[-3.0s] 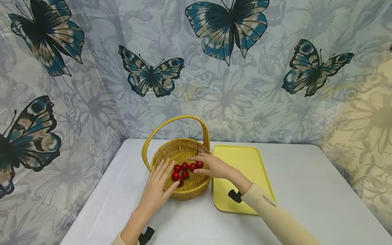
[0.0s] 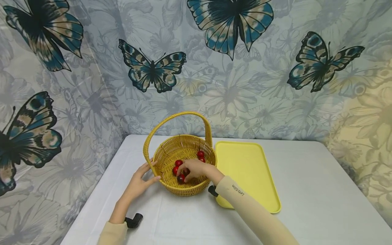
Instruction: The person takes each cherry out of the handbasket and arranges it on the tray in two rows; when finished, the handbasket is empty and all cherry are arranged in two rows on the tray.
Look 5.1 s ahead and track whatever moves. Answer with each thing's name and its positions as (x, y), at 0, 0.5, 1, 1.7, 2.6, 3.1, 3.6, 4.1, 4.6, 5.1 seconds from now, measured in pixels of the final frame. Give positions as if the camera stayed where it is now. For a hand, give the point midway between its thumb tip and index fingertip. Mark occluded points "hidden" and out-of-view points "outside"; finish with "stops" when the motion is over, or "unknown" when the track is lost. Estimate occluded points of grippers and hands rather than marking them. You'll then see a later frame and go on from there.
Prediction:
dark red cherry: (181, 179) (180, 175) (181, 171) (186, 164) (186, 165) (194, 160) (204, 157) (220, 155) (230, 158) (230, 162)
right hand: (185, 180) (185, 176) (186, 172) (192, 166) (194, 165) (202, 160) (211, 157) (226, 156) (235, 158) (235, 163)

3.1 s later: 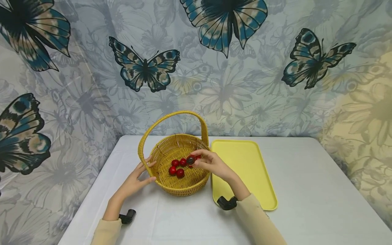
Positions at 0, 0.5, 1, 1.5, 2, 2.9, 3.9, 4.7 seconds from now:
dark red cherry: (190, 161) (200, 157) (217, 154) (226, 157) (226, 161) stops
right hand: (198, 160) (207, 156) (223, 155) (232, 157) (231, 161) (229, 160) (224, 154) (198, 156)

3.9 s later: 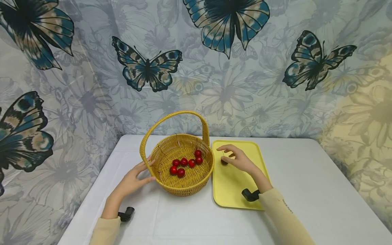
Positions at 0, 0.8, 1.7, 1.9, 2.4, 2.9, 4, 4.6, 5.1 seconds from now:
red cherry: (181, 173) (181, 173) (181, 173) (181, 173) (181, 173) (182, 173) (181, 166) (186, 161) (193, 161)
right hand: (225, 154) (199, 156) (182, 158) (179, 161) (182, 172) (185, 175) (184, 169) (189, 165) (197, 164)

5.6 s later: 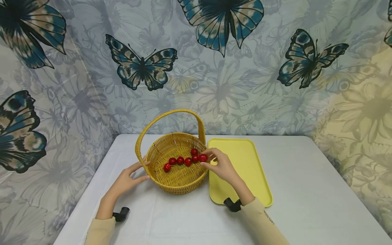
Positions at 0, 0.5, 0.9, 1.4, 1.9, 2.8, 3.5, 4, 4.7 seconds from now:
red cherry: (203, 158) (223, 154) (228, 155) (230, 158) stops
right hand: (207, 159) (227, 155) (233, 156) (235, 158) (234, 159) (234, 159) (236, 159) (238, 158) (217, 153)

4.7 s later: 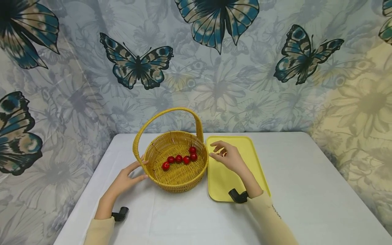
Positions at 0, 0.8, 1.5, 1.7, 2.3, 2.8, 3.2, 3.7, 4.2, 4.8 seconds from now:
bright red cherry: (165, 166) (165, 166) (165, 166) (165, 166) (166, 167) (166, 167) (166, 168) (163, 167) (165, 165) (176, 161)
right hand: (215, 151) (180, 160) (172, 161) (171, 163) (170, 168) (170, 170) (170, 170) (167, 169) (169, 167) (179, 163)

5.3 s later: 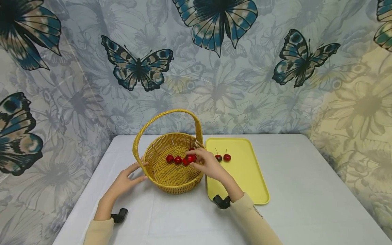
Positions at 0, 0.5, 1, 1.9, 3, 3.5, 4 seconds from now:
bright red cherry: (192, 159) (203, 157) (217, 156) (235, 158) stops
right hand: (193, 160) (206, 159) (218, 157) (239, 157) stops

